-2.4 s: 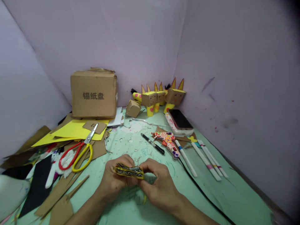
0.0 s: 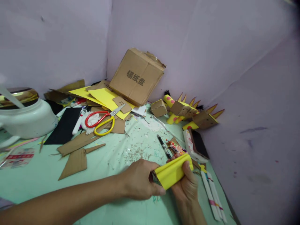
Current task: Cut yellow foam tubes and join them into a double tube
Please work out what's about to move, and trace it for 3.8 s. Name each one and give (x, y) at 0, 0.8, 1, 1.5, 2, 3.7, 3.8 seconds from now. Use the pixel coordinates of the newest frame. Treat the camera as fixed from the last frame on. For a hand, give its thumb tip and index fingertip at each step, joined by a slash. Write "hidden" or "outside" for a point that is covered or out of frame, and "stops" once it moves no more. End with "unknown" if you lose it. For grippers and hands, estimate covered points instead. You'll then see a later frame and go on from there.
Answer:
yellow-covered cardboard tube: (173, 172) (170, 176) (165, 173) (155, 154) (158, 157) (126, 125) (123, 122)
left hand: (162, 191)/(159, 184) (163, 182)/(152, 186) (163, 171)/(155, 177) (157, 147)/(153, 156) (162, 152)/(155, 159) (123, 116)/(123, 118) (121, 113)/(120, 115)
right hand: (185, 160)/(180, 156) (176, 165)/(173, 160) (166, 161)/(165, 158) (157, 166)/(157, 158) (157, 169)/(161, 167) (129, 108)/(130, 107) (128, 107)/(129, 107)

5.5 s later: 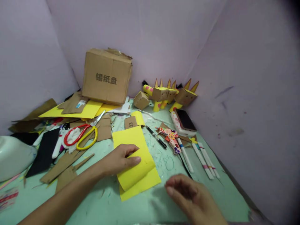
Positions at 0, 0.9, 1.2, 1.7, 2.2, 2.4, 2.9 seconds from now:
yellow-covered cardboard tube: (136, 171) (141, 173) (142, 172) (144, 176) (144, 177) (143, 179) (143, 176)
left hand: (143, 159)/(142, 159) (135, 183)/(142, 167) (137, 180)/(143, 169) (134, 199)/(142, 181) (132, 191)/(143, 174) (135, 196)/(143, 175) (132, 186)/(142, 170)
right hand: (165, 188)/(165, 189) (146, 185)/(143, 160) (147, 180)/(144, 162) (169, 181)/(170, 177) (161, 184)/(159, 188) (162, 183)/(159, 188) (156, 186)/(159, 170)

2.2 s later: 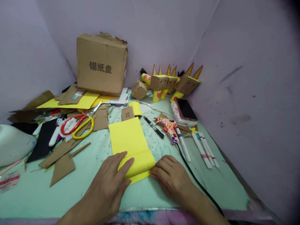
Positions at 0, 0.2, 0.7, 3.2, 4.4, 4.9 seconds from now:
yellow-covered cardboard tube: (136, 164) (136, 166) (136, 164) (145, 166) (138, 162) (142, 161)
yellow foam sheet: (130, 142) (130, 143) (131, 141) (144, 142) (135, 139) (140, 138)
right hand: (154, 171)/(152, 176) (155, 171)/(152, 175) (149, 174)/(152, 158) (155, 180)/(153, 158) (149, 167)/(143, 157) (150, 177)/(153, 153)

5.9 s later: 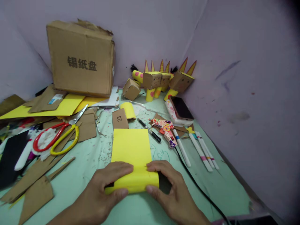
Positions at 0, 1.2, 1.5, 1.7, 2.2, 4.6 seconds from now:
yellow-covered cardboard tube: (135, 181) (133, 180) (133, 180) (132, 183) (134, 183) (130, 188)
yellow foam sheet: (132, 150) (130, 151) (129, 151) (128, 153) (128, 152) (123, 153)
floral hot glue gun: (165, 128) (165, 128) (162, 128) (168, 126) (183, 161) hidden
right hand: (148, 188)/(148, 172) (189, 134)/(187, 141) (162, 134)/(167, 138) (166, 132)/(169, 133) (157, 186)/(162, 168) unknown

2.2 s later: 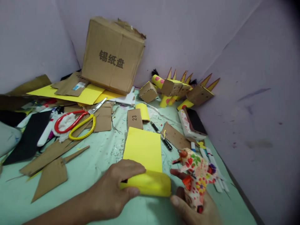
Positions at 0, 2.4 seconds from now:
left hand: (137, 187)/(146, 172) (131, 196)/(142, 186)

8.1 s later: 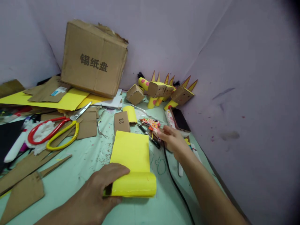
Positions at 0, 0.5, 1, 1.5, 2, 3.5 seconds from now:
floral hot glue gun: (165, 136) (154, 127) stops
left hand: (118, 195)/(128, 172) (119, 195)/(129, 173) (119, 195)/(128, 172) (117, 201)/(128, 171) (119, 198)/(129, 173) (123, 195)/(131, 173)

